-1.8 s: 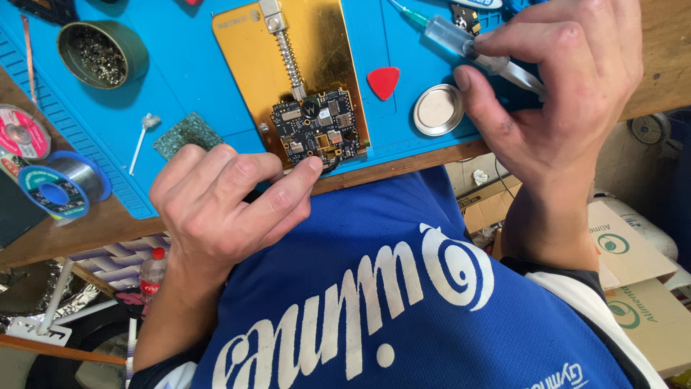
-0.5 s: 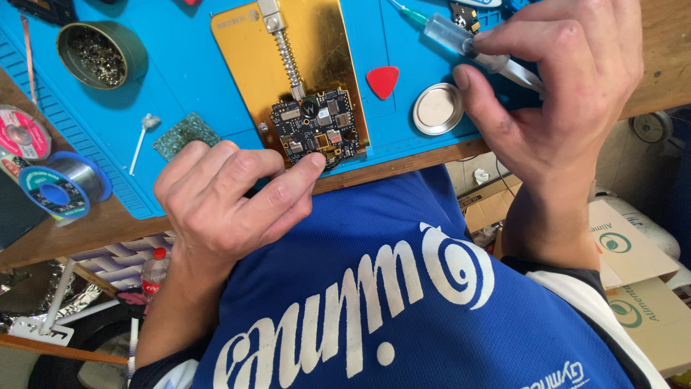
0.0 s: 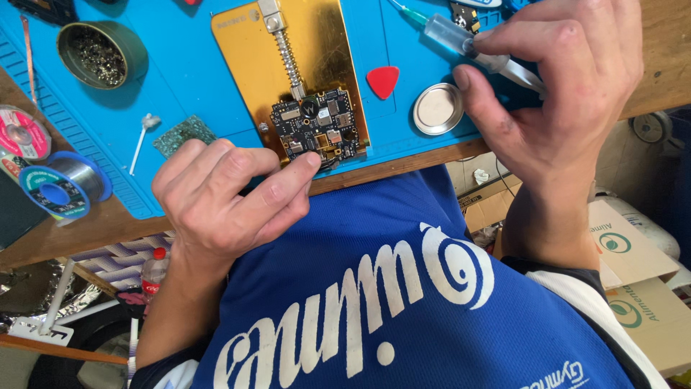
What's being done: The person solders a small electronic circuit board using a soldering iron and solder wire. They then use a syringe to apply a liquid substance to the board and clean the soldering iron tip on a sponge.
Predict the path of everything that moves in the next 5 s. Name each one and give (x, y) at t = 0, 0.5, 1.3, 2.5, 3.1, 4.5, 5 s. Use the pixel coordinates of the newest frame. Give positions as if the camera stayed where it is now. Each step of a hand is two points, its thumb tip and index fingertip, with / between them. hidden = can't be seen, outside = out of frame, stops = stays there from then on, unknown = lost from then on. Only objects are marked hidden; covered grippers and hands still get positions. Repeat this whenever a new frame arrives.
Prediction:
clear syringe with green needle: (475, 50) (475, 49) (475, 50) (474, 49) (474, 49) (449, 158) (446, 157)
left hand: (301, 168)/(315, 163) (302, 167)/(317, 163) (302, 166)/(317, 167) (303, 174)/(319, 166) (306, 177)/(320, 169) (268, 165)/(288, 165) (267, 166)/(288, 163)
right hand: (465, 64)/(490, 48) (465, 64)/(490, 48) (466, 63)/(488, 48) (464, 64)/(490, 48) (465, 64)/(490, 48) (441, 176)/(471, 157) (438, 173)/(465, 159)

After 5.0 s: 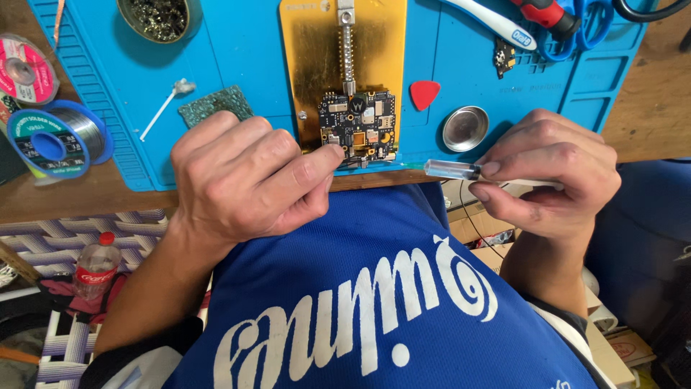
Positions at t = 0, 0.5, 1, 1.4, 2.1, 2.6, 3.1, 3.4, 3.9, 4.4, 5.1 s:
clear syringe with green needle: (476, 172) (474, 172) (474, 172) (476, 172) (474, 172) (474, 172) (494, 171) stops
left hand: (319, 152)/(336, 153) (325, 155)/(339, 156) (324, 153)/(340, 154) (322, 155)/(342, 155) (328, 159)/(341, 157) (324, 156)/(342, 156) (341, 179)/(356, 161) (347, 193)/(359, 164) (347, 187)/(358, 163) stops
right hand: (466, 186)/(493, 176) (464, 185)/(491, 175) (463, 183)/(491, 174) (464, 184)/(493, 176) (464, 183)/(491, 173) (464, 184)/(490, 173) (494, 180)/(517, 172) stops

